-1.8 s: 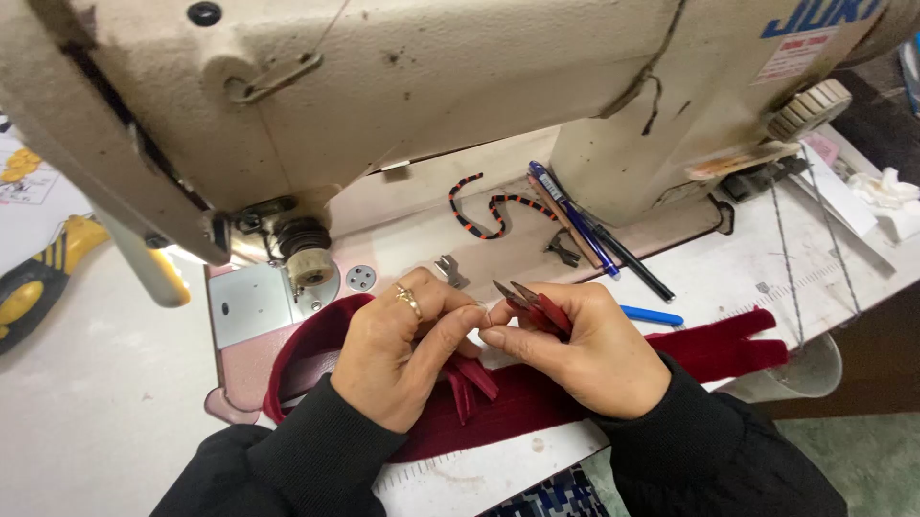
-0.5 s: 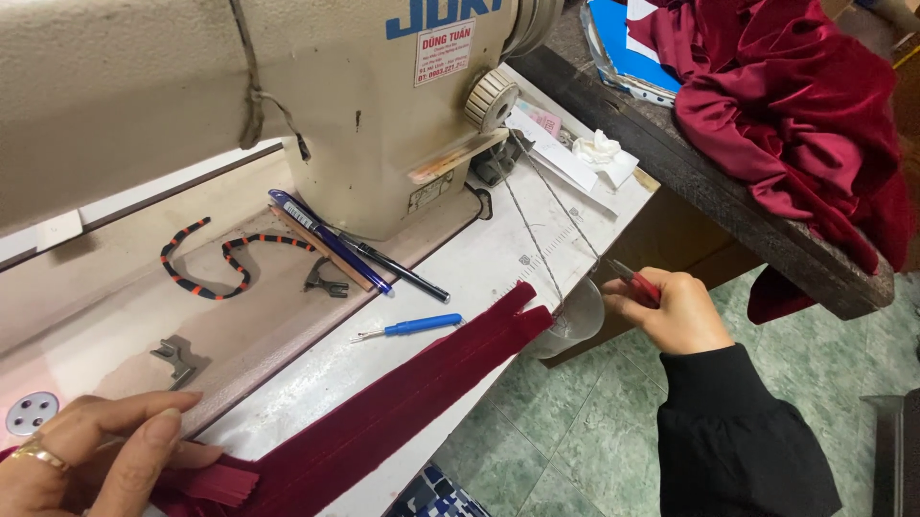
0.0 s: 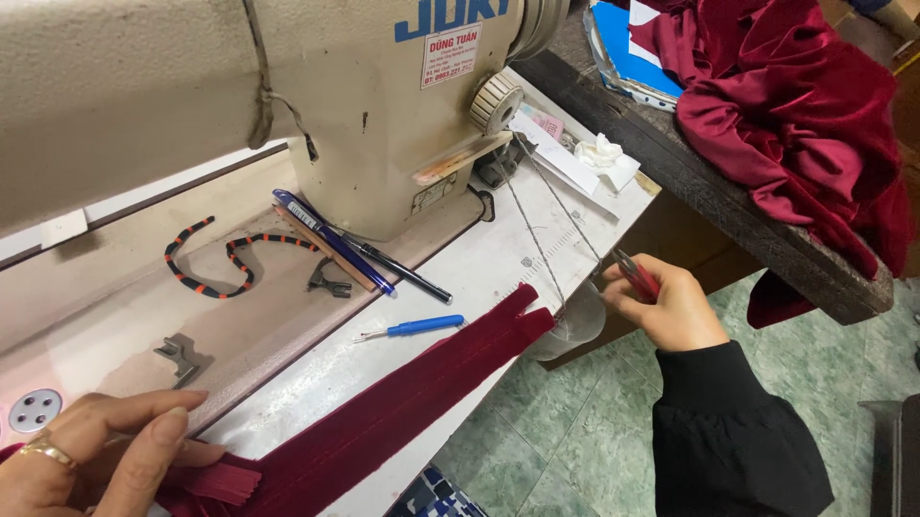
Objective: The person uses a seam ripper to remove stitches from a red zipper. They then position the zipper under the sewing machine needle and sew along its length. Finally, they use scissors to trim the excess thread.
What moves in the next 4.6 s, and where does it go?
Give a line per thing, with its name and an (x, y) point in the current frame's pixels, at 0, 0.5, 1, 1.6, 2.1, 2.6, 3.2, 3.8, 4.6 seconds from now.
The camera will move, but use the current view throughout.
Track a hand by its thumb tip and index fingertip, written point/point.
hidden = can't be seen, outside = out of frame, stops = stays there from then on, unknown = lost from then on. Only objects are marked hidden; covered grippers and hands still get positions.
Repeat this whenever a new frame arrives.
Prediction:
red velvet zipper strip: (328, 451) (271, 503) outside outside outside outside outside outside outside
red thread snips: (637, 276) (420, 335) (286, 357) (303, 350) stops
blue seam ripper: (415, 326) (415, 326) (415, 326) (415, 326) (366, 315) (382, 310) stops
right hand: (609, 297)/(610, 286) (420, 355)/(399, 325) (283, 394)/(264, 333) (450, 376)/(432, 362) (402, 353)/(379, 334) (434, 421)/(406, 379) (455, 387)/(456, 378) (521, 331)/(489, 339) outside

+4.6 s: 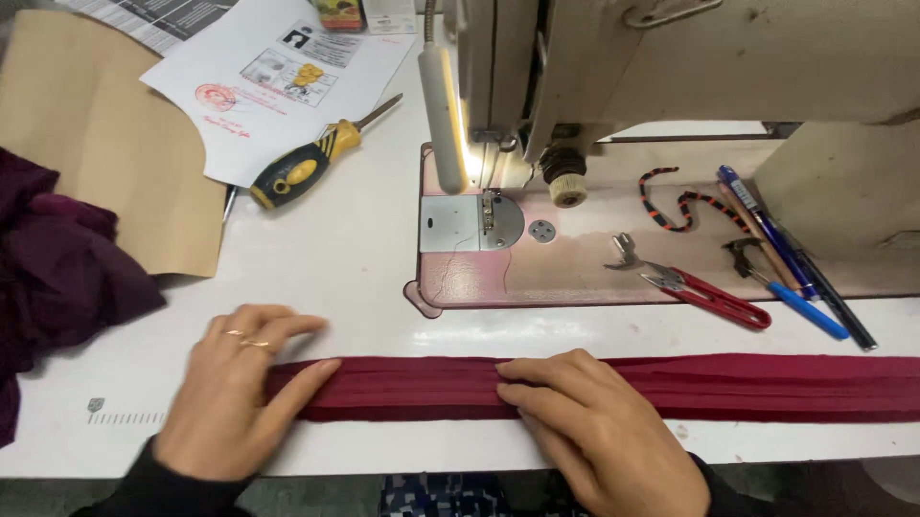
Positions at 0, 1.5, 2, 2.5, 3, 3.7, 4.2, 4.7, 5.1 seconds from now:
red velvet zipper strip: (632, 385) (694, 331) (651, 315) (601, 303) (596, 304) (595, 302) (595, 300) (597, 300) (607, 306)
blue seam ripper: (801, 304) (574, 306) (570, 281) (475, 274) (480, 304) (481, 300) (479, 294) (484, 294) (500, 303)
left hand: (336, 375)/(328, 330) (460, 276)/(458, 257) (422, 265)/(425, 245) (424, 274)/(442, 250) (426, 273)/(442, 249) (422, 264)/(442, 244) stops
right hand: (525, 418)/(495, 389) (523, 290)/(533, 319) (535, 267)/(524, 255) (475, 279)/(453, 249) (455, 297)/(449, 283) (457, 292)/(452, 279) (455, 288)/(450, 274) (466, 285)/(462, 272) (476, 292)/(475, 287)

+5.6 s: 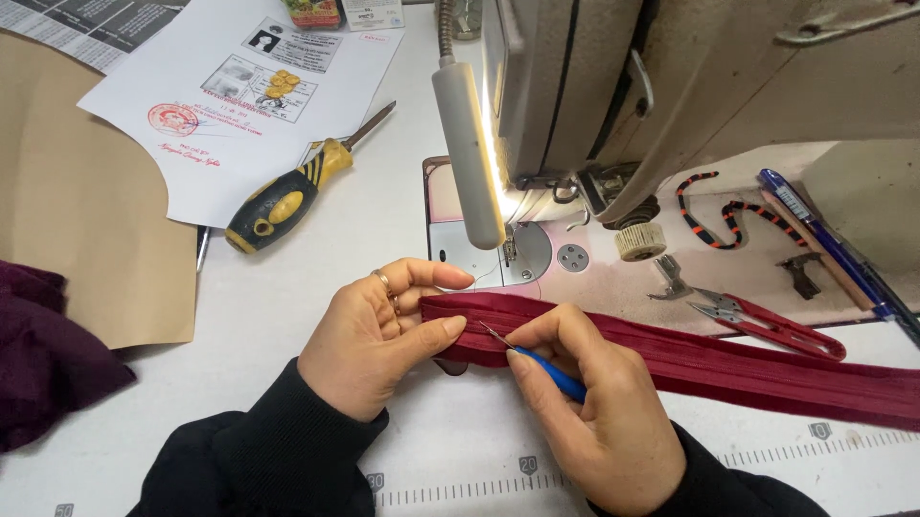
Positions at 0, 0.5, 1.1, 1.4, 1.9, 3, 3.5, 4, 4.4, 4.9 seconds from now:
red velvet zipper strip: (684, 362) (684, 361) (702, 363) (693, 367) (711, 367) (709, 366) (701, 360) (695, 371) (749, 376) (735, 371)
blue seam ripper: (543, 368) (541, 358) (591, 397) (577, 394) (599, 401) (586, 386) (574, 375) (589, 403) (629, 354) (601, 362)
left hand: (463, 326)/(467, 285) (465, 328)/(469, 290) (481, 342)/(480, 307) (484, 351)/(486, 318) (472, 341)/(470, 304) (472, 341)/(471, 305) (492, 338)/(482, 313) (513, 364)/(497, 332) stops
right hand: (514, 363)/(512, 351) (514, 355)/(511, 342) (542, 366)/(529, 348) (530, 356)/(517, 347) (554, 370)/(543, 358) (550, 372)/(544, 356) (543, 373)/(539, 339) (540, 369)/(517, 346) (583, 338)/(566, 325) (531, 371)/(526, 331)

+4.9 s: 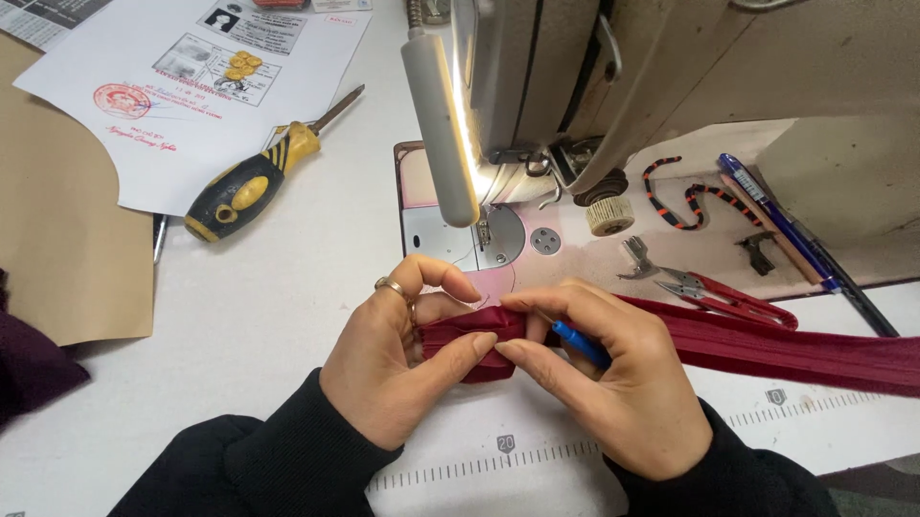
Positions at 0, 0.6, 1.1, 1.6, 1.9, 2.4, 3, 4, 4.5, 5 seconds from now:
red velvet zipper strip: (697, 337) (693, 340) (762, 375) (722, 372) (718, 369) (713, 368) (782, 374) (711, 370) (769, 389) (741, 377)
blue seam ripper: (572, 336) (548, 344) (631, 325) (566, 349) (557, 345) (546, 359) (647, 305) (558, 362) (604, 345) (590, 335)
left hand: (488, 338)/(471, 306) (472, 325)/(479, 308) (451, 325)/(463, 325) (467, 328)/(464, 321) (470, 329)/(462, 324) (469, 326)/(459, 320) (469, 326)/(462, 324) (467, 331)/(467, 331) (447, 332)/(480, 336) (448, 351)/(480, 298)
right hand: (505, 348)/(498, 309) (513, 336)/(523, 343) (579, 322)/(592, 339) (501, 360)/(493, 326) (513, 333)/(514, 335) (506, 354)/(497, 337) (590, 288)/(584, 296) (523, 358)/(520, 362) (550, 353)/(537, 300) (546, 337)/(547, 336)

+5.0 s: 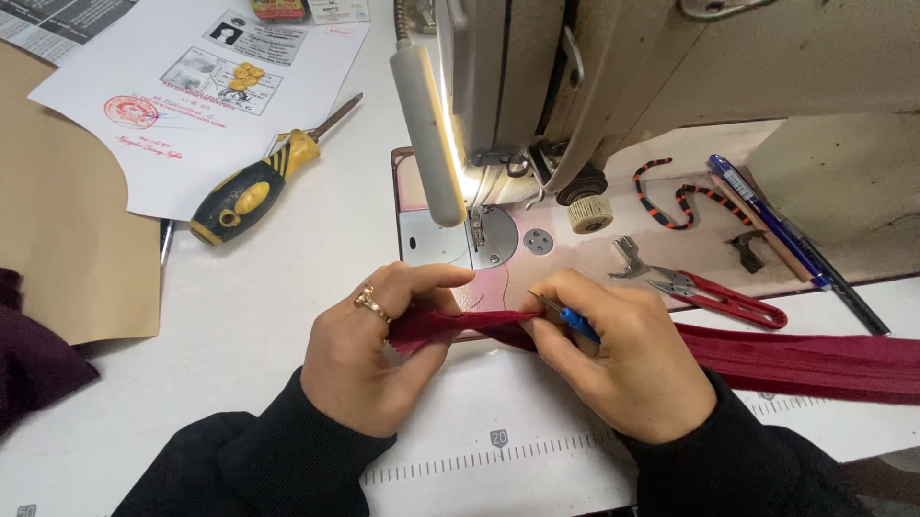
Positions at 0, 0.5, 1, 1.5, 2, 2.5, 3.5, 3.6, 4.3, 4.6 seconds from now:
red velvet zipper strip: (712, 355) (678, 346) (672, 342) (672, 348) (688, 341) (689, 342) (696, 359) (698, 360) (674, 349) (673, 348)
blue seam ripper: (574, 320) (556, 362) (550, 374) (561, 363) (539, 329) (556, 321) (571, 341) (554, 314) (553, 387) (549, 384)
left hand: (438, 336)/(467, 284) (435, 334)/(452, 353) (444, 335)/(450, 357) (441, 339)/(453, 364) (465, 354)/(453, 374) (424, 343)/(444, 379) (479, 351)/(467, 329) (474, 343)/(461, 334) (463, 314)/(469, 296) (465, 314)/(469, 297)
right hand: (533, 323)/(534, 322) (512, 345)/(479, 302) (498, 355)/(471, 309) (512, 333)/(487, 302) (488, 338)/(495, 331) (533, 310)/(537, 329) (537, 333)/(536, 342) (558, 323)/(533, 342) (510, 365)/(494, 331) (508, 366)/(494, 333)

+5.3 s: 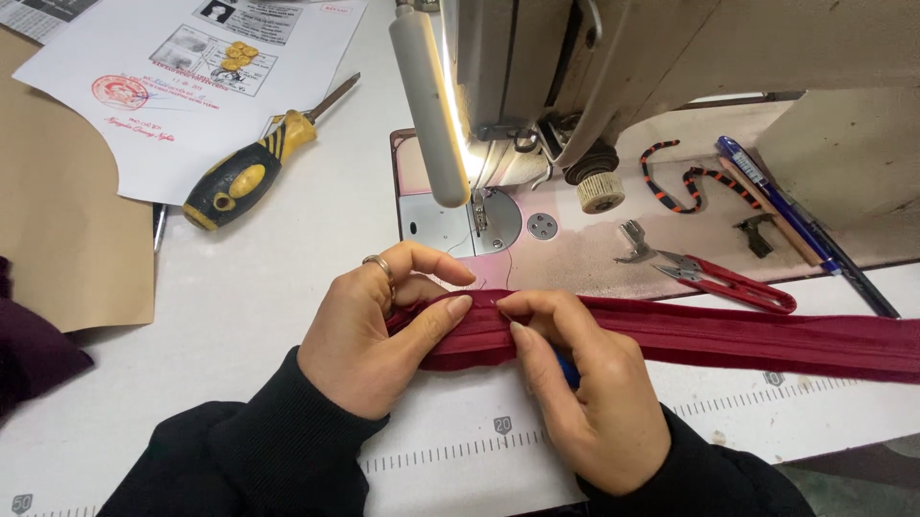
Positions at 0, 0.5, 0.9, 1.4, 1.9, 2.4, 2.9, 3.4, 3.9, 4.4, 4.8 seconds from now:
red velvet zipper strip: (676, 333) (676, 334) (674, 333) (680, 329) (701, 335) (778, 336) (718, 336) (687, 327) (678, 325) stops
blue seam ripper: (563, 365) (567, 366) (552, 363) (544, 333) (580, 329) (647, 292) (577, 319) (563, 365) (547, 368) stops
left hand: (465, 300)/(468, 286) (465, 299)/(466, 282) (469, 300)/(472, 284) (474, 302)/(483, 281) (465, 300)/(479, 283) (432, 279)/(455, 270) (466, 311)/(468, 276) (458, 310)/(456, 328) (453, 308)/(440, 342) (452, 308)/(435, 343) (449, 309)/(429, 347)
right hand: (518, 338)/(502, 312) (515, 339)/(494, 310) (504, 341)/(487, 311) (489, 328)/(492, 323) (525, 324)/(534, 333) (603, 293)/(609, 306) (538, 318)/(527, 306) (512, 342)/(484, 299) (498, 350)/(477, 303) (496, 350)/(474, 301) (503, 345)/(479, 302)

